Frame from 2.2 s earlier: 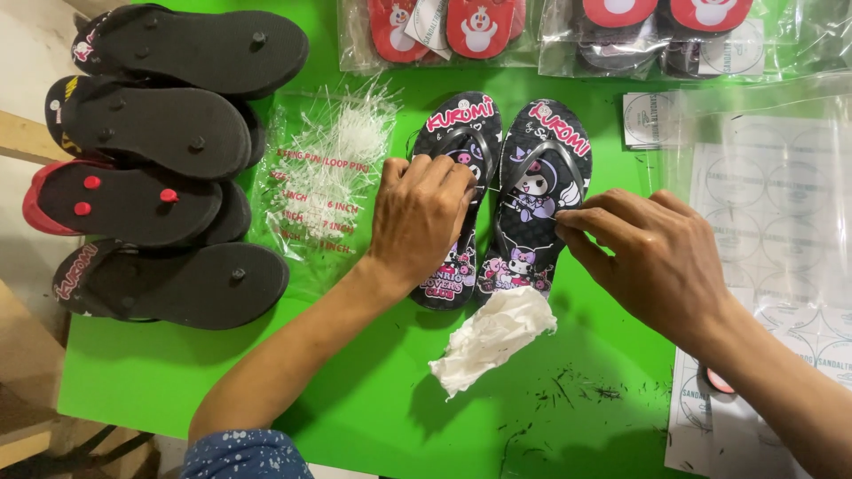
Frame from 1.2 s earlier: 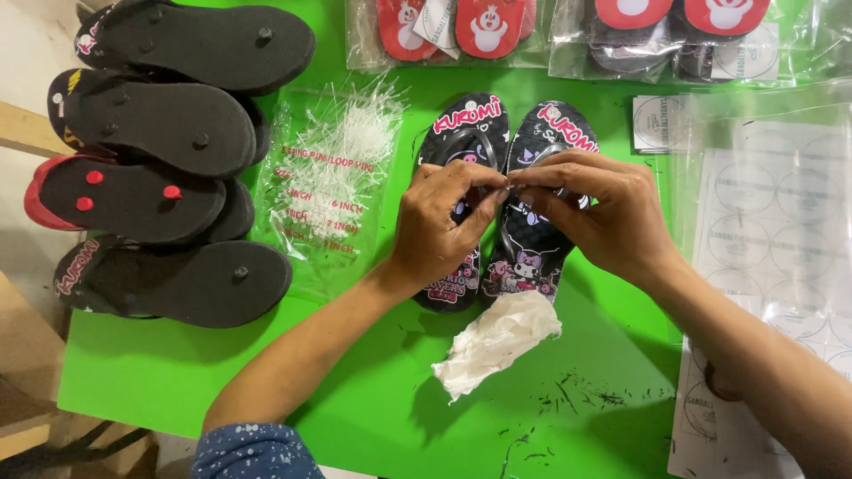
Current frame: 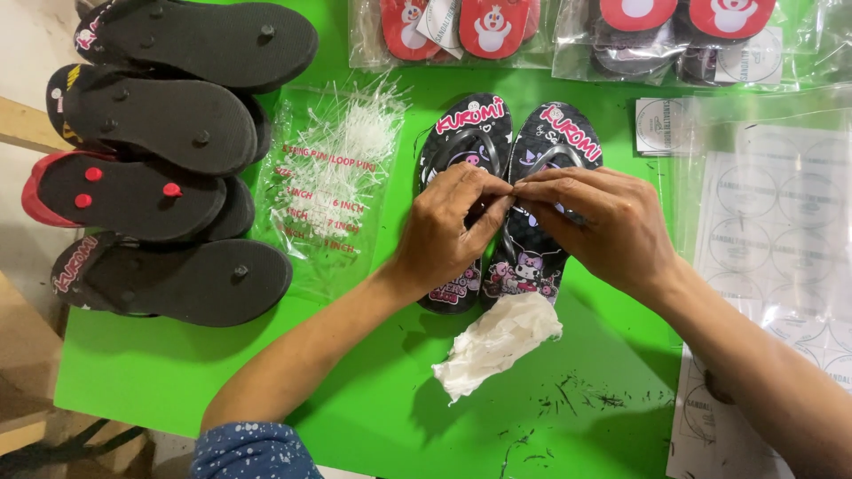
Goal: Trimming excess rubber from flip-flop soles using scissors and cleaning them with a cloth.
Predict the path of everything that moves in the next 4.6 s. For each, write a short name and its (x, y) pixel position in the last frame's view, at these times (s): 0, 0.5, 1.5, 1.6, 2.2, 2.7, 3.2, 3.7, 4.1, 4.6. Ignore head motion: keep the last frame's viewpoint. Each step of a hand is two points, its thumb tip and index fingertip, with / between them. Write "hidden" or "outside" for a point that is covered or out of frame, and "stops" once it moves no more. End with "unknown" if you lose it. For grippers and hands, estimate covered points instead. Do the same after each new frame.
black Kuromi flip-flop: (462, 202) (462, 202) (462, 202) (462, 202) (462, 202) (462, 202) (462, 202) (462, 202) (462, 191) (472, 179)
white cloth: (497, 345) (497, 345) (497, 345) (497, 345) (497, 345) (497, 345) (497, 345) (497, 345) (524, 332) (503, 357)
left hand: (510, 193)/(513, 193) (508, 195)/(509, 198) (508, 194)/(509, 197) (507, 196)/(508, 199) (512, 195)/(514, 196) (505, 195)/(508, 199) (505, 201)/(508, 204) (505, 197)/(511, 176) (530, 224)/(542, 176) (542, 198)/(554, 161)
right hand: (529, 194)/(516, 194) (525, 199)/(523, 194) (528, 197)/(525, 195) (527, 199)/(524, 197) (527, 197)/(527, 197) (526, 195)/(523, 195) (522, 199)/(521, 201) (494, 323)/(493, 278) (576, 353)/(549, 334) (534, 387)/(507, 363)

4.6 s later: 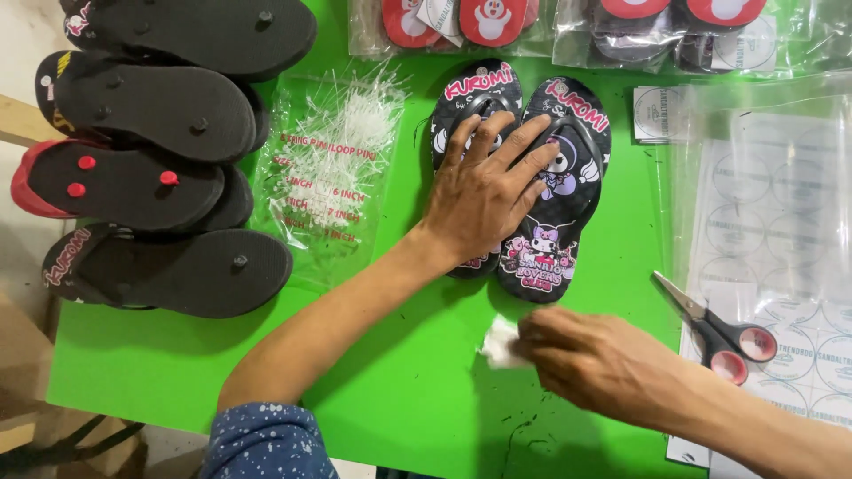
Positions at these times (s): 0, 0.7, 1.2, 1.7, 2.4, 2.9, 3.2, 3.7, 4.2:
black Kuromi flip-flop: (473, 166) (475, 167) (467, 163) (468, 165) (471, 180) (469, 182) (470, 183) (466, 174) (465, 167)
black Kuromi flip-flop: (556, 188) (558, 192) (549, 184) (552, 186) (557, 209) (549, 207) (547, 208) (550, 204) (545, 215)
white cloth: (506, 343) (519, 213) (599, 135) (588, 185) (449, 89) (450, 101) (442, 117) (411, 229) (459, 167)
left hand: (543, 184)/(555, 147) (514, 176)/(554, 146) (545, 197)/(554, 134) (563, 212)/(549, 141) (574, 244)/(546, 171) (572, 246)/(546, 166) (569, 247)/(543, 172) (561, 265)/(521, 233) (516, 327)/(478, 263)
right hand: (537, 372)/(510, 349) (536, 253)/(522, 220) (638, 178)/(612, 164) (611, 223)/(594, 214) (464, 87)/(456, 97) (465, 69)/(468, 92) (445, 74)/(473, 100) (421, 220)/(424, 227) (487, 202)/(454, 174)

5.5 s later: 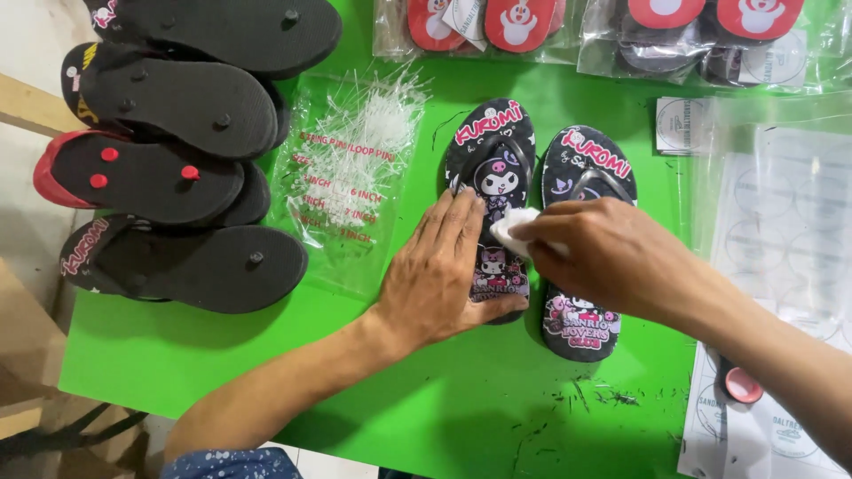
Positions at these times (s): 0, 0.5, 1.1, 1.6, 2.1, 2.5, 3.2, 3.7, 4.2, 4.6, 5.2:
black Kuromi flip-flop: (490, 209) (493, 205) (487, 194) (413, 158) (428, 131) (452, 119) (475, 163) (479, 181) (478, 170) (465, 169) (480, 170)
black Kuromi flip-flop: (586, 242) (586, 242) (583, 248) (489, 198) (509, 172) (556, 162) (555, 207) (551, 219) (548, 201) stops
white cloth: (515, 229) (581, 279) (707, 159) (497, 81) (472, 429) (538, 349) (621, 249) (659, 333) (555, 414) (596, 349) (520, 425)
left hand: (525, 309)/(477, 200) (529, 291)/(487, 193) (535, 200)/(514, 195) (407, 76)/(366, 127) (447, 86)/(414, 124) (491, 100)/(448, 131) (520, 157)/(490, 157) (531, 179)/(501, 175) (540, 163)/(505, 160) (506, 162)/(487, 169) (478, 201)/(475, 178)
right hand: (523, 250)/(511, 235) (601, 326)/(581, 291) (727, 177)/(717, 141) (533, 112)/(499, 83) (504, 410)/(468, 423) (552, 192)/(547, 198) (646, 285)/(619, 259) (705, 368)/(673, 342) (584, 443)/(563, 432) (630, 394)/(606, 363) (555, 442)/(535, 443)

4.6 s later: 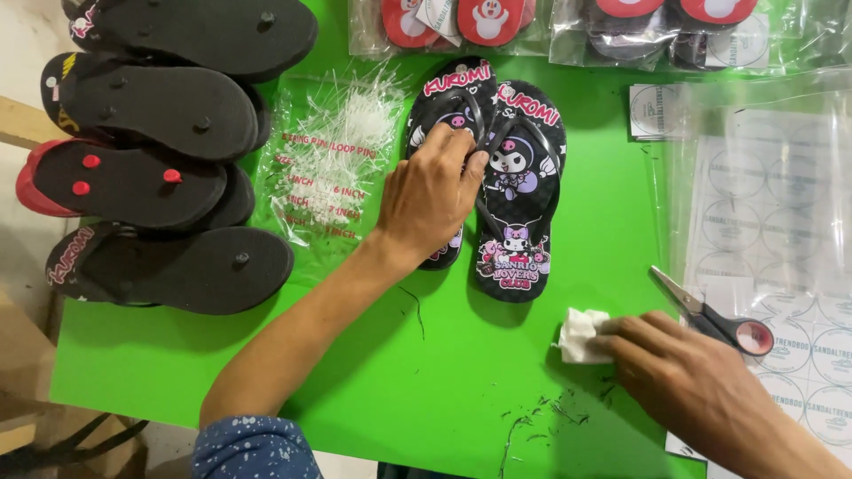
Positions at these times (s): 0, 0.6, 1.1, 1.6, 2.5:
white cloth: (584, 335) (510, 412) (461, 441) (451, 372) (530, 388)
left hand: (485, 154)/(468, 161) (459, 193)/(455, 171) (479, 217)/(472, 164) (486, 146)/(472, 151) (509, 168)/(474, 179)
right hand: (619, 378)/(594, 348) (544, 427)/(525, 429) (493, 432)/(467, 455) (489, 376)/(458, 381) (566, 405)/(543, 396)

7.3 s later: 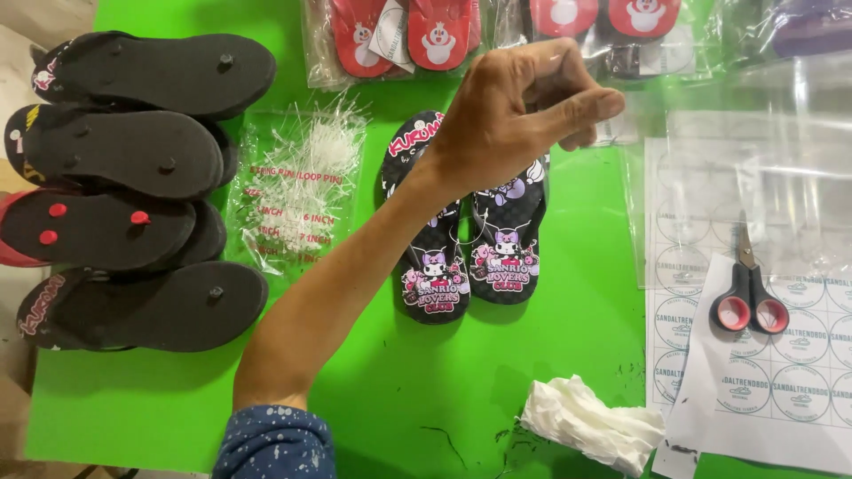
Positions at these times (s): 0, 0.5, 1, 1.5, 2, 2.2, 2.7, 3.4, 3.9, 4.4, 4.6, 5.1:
black Kuromi flip-flop: (426, 217) (426, 217) (426, 217) (426, 217) (426, 217) (426, 217) (426, 217) (463, 282) (499, 259) (522, 283) (498, 278) (435, 236)
black Kuromi flip-flop: (507, 202) (507, 202) (507, 202) (507, 202) (507, 202) (507, 202) (507, 202) (525, 223) (565, 197) (559, 197) (567, 241) (534, 232)
clear plastic bag with white header: (726, 146) (678, 90) (688, 74) (652, 51) (629, 115) (604, 117) (442, 52) (395, 57) (402, 71) (411, 59) (386, 56) (385, 60)
left hand: (615, 113)/(603, 117) (532, 47)/(511, 79) (700, 152)/(659, 6) (567, 70)/(559, 70) (648, 222)/(694, 193) (675, 239)/(699, 204) (433, 42)/(460, 9) (381, 56)/(431, 31) (441, 116)/(481, 84) (400, 80)/(425, 49) (368, 46)/(385, 15) (358, 50)/(374, 18)

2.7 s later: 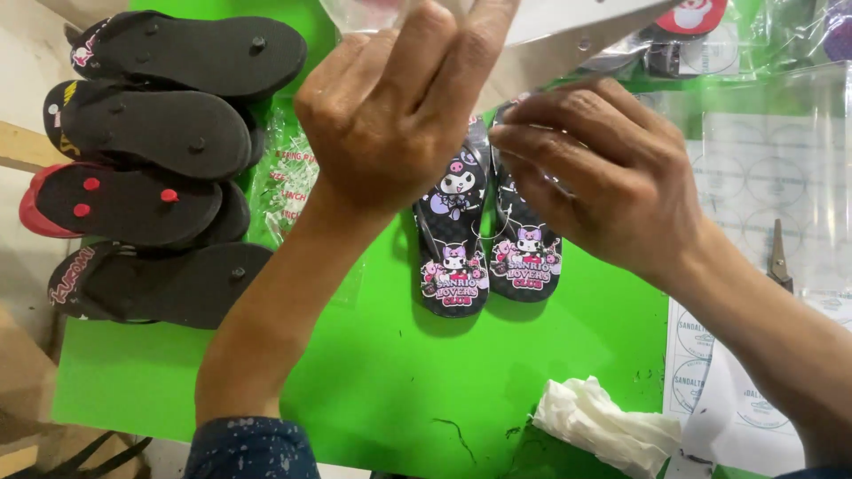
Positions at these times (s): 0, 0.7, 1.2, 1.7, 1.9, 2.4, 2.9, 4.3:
black Kuromi flip-flop: (451, 213) (487, 272) (528, 251) (550, 276) (526, 269) (460, 226) (545, 233) (551, 173)
black Kuromi flip-flop: (528, 204) (556, 216) (601, 190) (594, 190) (599, 235) (562, 226) (591, 334) (504, 241)
clear plastic bag with white header: (493, 33) (437, 40) (444, 54) (454, 42) (429, 38) (429, 41) (419, 43) (458, 141)
thin plastic loop pin: (498, 224) hidden hidden hidden hidden hidden (534, 287) hidden
left hand: (485, 22)/outside (422, 38)/(476, 14) (479, 102)/(524, 70) (441, 63)/(469, 32) (413, 27)/outside (403, 30)/outside (408, 44)/(424, 16) (499, 173)/(510, 159)
right hand: (503, 150)/(504, 146) (517, 244)/(511, 216) (556, 202)/(549, 174) (588, 232)/(603, 175) (577, 228)/(584, 196) (551, 222)/(488, 204) (587, 284)/(571, 228) (558, 303)/(537, 238)

